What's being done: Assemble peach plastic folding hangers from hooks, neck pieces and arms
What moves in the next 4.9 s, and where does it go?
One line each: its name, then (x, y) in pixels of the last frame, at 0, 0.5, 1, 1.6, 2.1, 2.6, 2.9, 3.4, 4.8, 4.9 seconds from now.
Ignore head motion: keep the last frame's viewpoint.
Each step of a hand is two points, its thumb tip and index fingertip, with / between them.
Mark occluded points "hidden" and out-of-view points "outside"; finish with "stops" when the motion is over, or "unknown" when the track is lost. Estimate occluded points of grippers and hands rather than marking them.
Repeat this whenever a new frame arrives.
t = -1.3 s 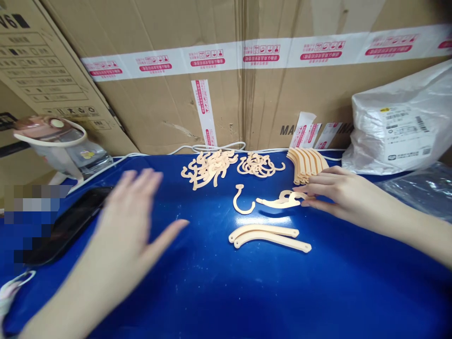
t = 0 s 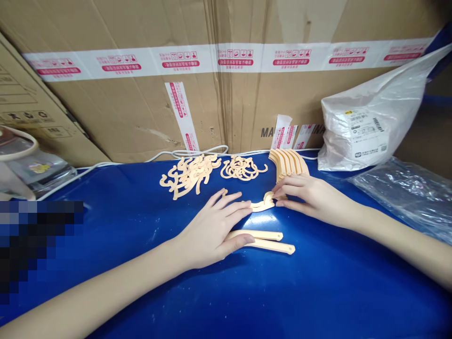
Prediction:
peach plastic hanger hook: (225, 194) (225, 194) (225, 194) (225, 194) (225, 194) (225, 194) (225, 194) (225, 194) (254, 251) (256, 254)
peach curved hanger arm: (261, 244) (261, 244) (261, 244) (261, 244) (261, 244) (257, 242) (253, 229) (253, 221) (248, 223) (248, 223)
peach curved hanger arm: (252, 234) (252, 234) (252, 234) (252, 234) (252, 234) (251, 233) (249, 222) (249, 215) stops
left hand: (256, 241)/(257, 212) (254, 238)/(256, 210) (254, 238)/(254, 208) (252, 235)/(253, 208) (248, 226)/(253, 200) (233, 245)/(220, 243) (228, 232)/(223, 233) (232, 228)/(225, 221) (263, 297)/(252, 294) (268, 305)/(252, 296)
right hand: (280, 202)/(275, 201) (282, 204)/(276, 206) (281, 202)/(275, 202) (281, 201)/(273, 201) (287, 189)/(279, 187) (280, 251)/(271, 240) (276, 233)/(270, 228) (275, 224)/(267, 217) (275, 244)/(252, 223) (273, 245)/(253, 236)

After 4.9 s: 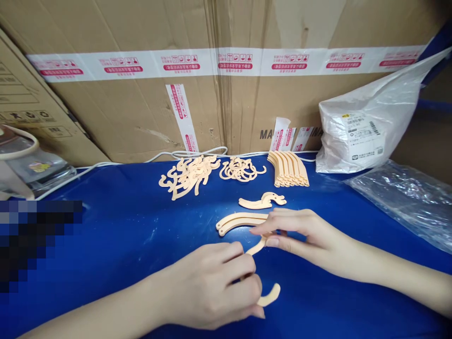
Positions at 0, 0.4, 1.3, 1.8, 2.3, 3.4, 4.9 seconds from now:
peach plastic hanger hook: (253, 252) (245, 248) (254, 214) (285, 178) (277, 191) (272, 197) (269, 189)
peach curved hanger arm: (246, 222) (246, 222) (246, 222) (251, 221) (252, 222) (201, 233) (214, 214)
left hand: (264, 304)/(248, 295) (244, 253)/(245, 253) (232, 228)/(240, 229) (223, 228)/(219, 227) (227, 231)/(225, 231) (207, 192)/(218, 200) (224, 216)/(230, 207)
right hand: (270, 245)/(250, 236) (270, 223)/(266, 225) (270, 234)/(268, 232) (278, 203)/(278, 199) (273, 204)/(264, 193) (268, 213)/(258, 198) (261, 208)/(263, 207)

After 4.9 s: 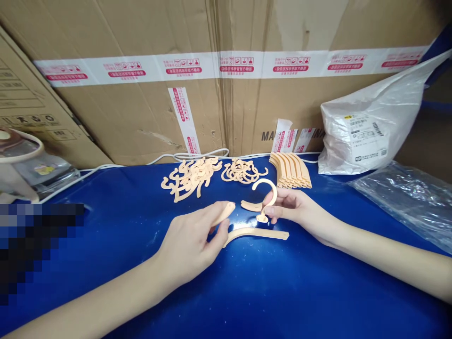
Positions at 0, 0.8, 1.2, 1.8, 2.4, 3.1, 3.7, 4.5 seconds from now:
peach curved hanger arm: (218, 218) (226, 214) (231, 215) (228, 215) stops
left hand: (228, 219)/(234, 210) (245, 223)/(253, 214) (248, 227)/(261, 211) (241, 226)/(252, 220) (243, 227)/(251, 219) (243, 231)/(256, 214) (246, 231)/(252, 218) (246, 229)/(251, 219)
right hand: (264, 211)/(266, 210) (269, 206)/(268, 196) (268, 211)/(267, 199) (267, 216)/(273, 206) (267, 215)/(271, 190) (263, 216)/(260, 183) (266, 212)/(260, 190) (266, 205)/(258, 185)

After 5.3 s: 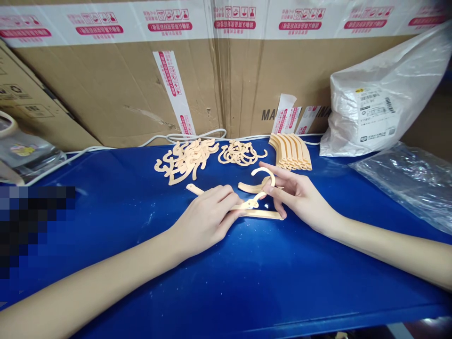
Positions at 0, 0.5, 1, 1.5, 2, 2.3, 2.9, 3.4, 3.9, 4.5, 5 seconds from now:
peach plastic hanger hook: (272, 180) (258, 168) (219, 167) (232, 171) (234, 176) (238, 179) (241, 181) (240, 180) (234, 179) (235, 179) (236, 174)
peach curved hanger arm: (220, 200) (210, 196) (200, 218) (202, 222) (200, 219) (201, 220) (201, 220) (204, 227) (203, 235) stops
peach curved hanger arm: (254, 214) (254, 214) (255, 209) (263, 209) (264, 204) (264, 206) (264, 206) (264, 206) (263, 209) (263, 213) (263, 213)
left hand: (242, 209)/(242, 211) (237, 199)/(241, 192) (228, 179)/(232, 189) (233, 185)/(241, 188) (234, 185)/(239, 193) (236, 189)/(240, 199) (237, 190)/(244, 196) (237, 193)/(243, 196) (235, 198)/(240, 196) (236, 200)/(237, 198) (238, 201)/(236, 199)
right hand: (264, 187)/(258, 164) (263, 195)/(263, 157) (257, 210)/(252, 212) (259, 217)/(250, 207) (257, 210)/(245, 198) (258, 211)/(243, 196) (259, 210)/(243, 193) (261, 208)/(247, 194) (259, 212)/(251, 204) (257, 216)/(250, 207) (256, 217)/(252, 209)

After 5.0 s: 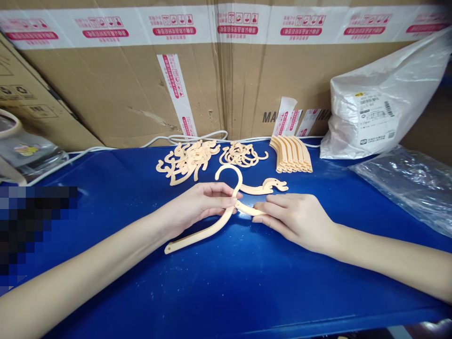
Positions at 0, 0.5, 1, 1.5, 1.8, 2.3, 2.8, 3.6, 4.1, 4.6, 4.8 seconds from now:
peach plastic hanger hook: (239, 175) (240, 175) (239, 176) (251, 179) (255, 183) (246, 178) (229, 171) (237, 175) (242, 181) (245, 185) (244, 185)
peach curved hanger arm: (203, 234) (203, 231) (204, 229) (212, 232) (227, 231) (214, 227) (202, 218) (203, 219) (203, 222) (202, 228) (202, 230)
peach curved hanger arm: (265, 214) (266, 215) (266, 216) (272, 218) (276, 216) (270, 214) (265, 207) (263, 207) (263, 207) (263, 212) (262, 215)
left hand: (240, 202)/(238, 199) (241, 202)/(239, 201) (240, 204)/(239, 202) (252, 207)/(245, 210) (255, 207)/(248, 216) (245, 197)/(241, 208) (230, 190)/(230, 187) (235, 194)/(234, 190) (239, 198)/(238, 194) (241, 204)/(241, 206) (241, 207)/(237, 208)
right hand: (258, 218)/(253, 210) (258, 219)/(254, 211) (259, 217)/(255, 210) (250, 217)/(253, 215) (249, 218)/(254, 221) (250, 222)/(259, 209) (260, 213)/(260, 211) (259, 211)/(256, 205) (260, 208)/(258, 204) (262, 210)/(256, 204) (260, 218)/(252, 208)

